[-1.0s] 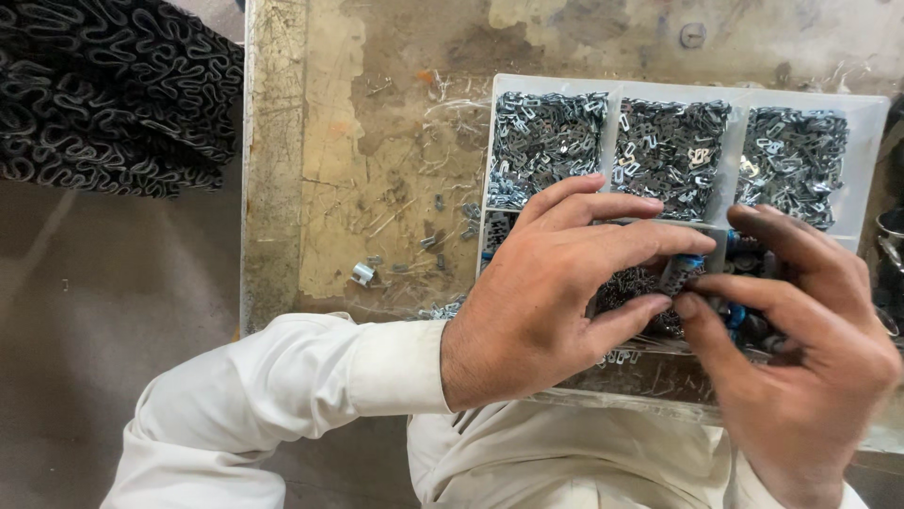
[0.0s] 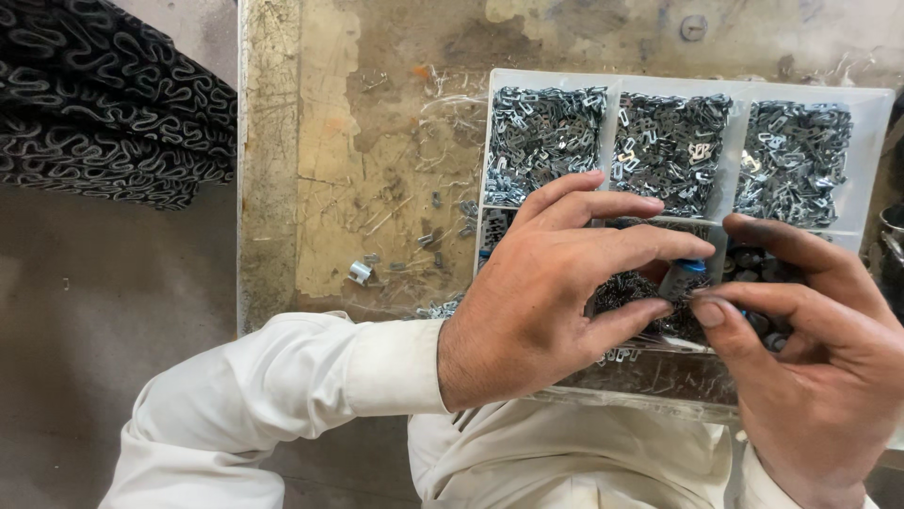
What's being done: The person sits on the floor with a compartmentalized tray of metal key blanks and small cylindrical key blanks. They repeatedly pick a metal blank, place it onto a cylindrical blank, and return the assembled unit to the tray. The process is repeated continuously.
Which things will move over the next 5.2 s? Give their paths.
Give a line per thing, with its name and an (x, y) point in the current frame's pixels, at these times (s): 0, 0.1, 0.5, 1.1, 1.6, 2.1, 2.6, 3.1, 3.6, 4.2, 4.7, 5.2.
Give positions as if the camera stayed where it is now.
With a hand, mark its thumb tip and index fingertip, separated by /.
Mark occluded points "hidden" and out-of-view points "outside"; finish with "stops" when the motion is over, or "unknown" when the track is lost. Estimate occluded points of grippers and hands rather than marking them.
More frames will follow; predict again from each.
grey lock cylinder with blue cap: (684, 279) (682, 278) (684, 280) (679, 265) (673, 358) (628, 493) (633, 497) (553, 430) (479, 402) (510, 402) (566, 426) (577, 435)
bunch of black-headed keys: hidden hidden hidden hidden outside outside (810, 314) stops
left hand: (663, 317)/(702, 252) (663, 317)/(702, 252) (665, 317)/(704, 253) (654, 297)/(698, 234) (655, 385)/(680, 334) outside/(630, 464) outside/(634, 466) (565, 471)/(551, 404) (493, 434)/(476, 380) (524, 438)/(509, 375) (575, 462)/(566, 395) (582, 466)/(579, 400)
right hand: (698, 305)/(715, 287) (699, 301)/(713, 291) (692, 304)/(711, 286) (709, 304)/(729, 269) outside outside (830, 361)/(867, 349) (605, 434)/(606, 404) (513, 390)/(491, 353) (547, 421)/(555, 405) (605, 445)/(614, 434) (595, 434)/(605, 420)

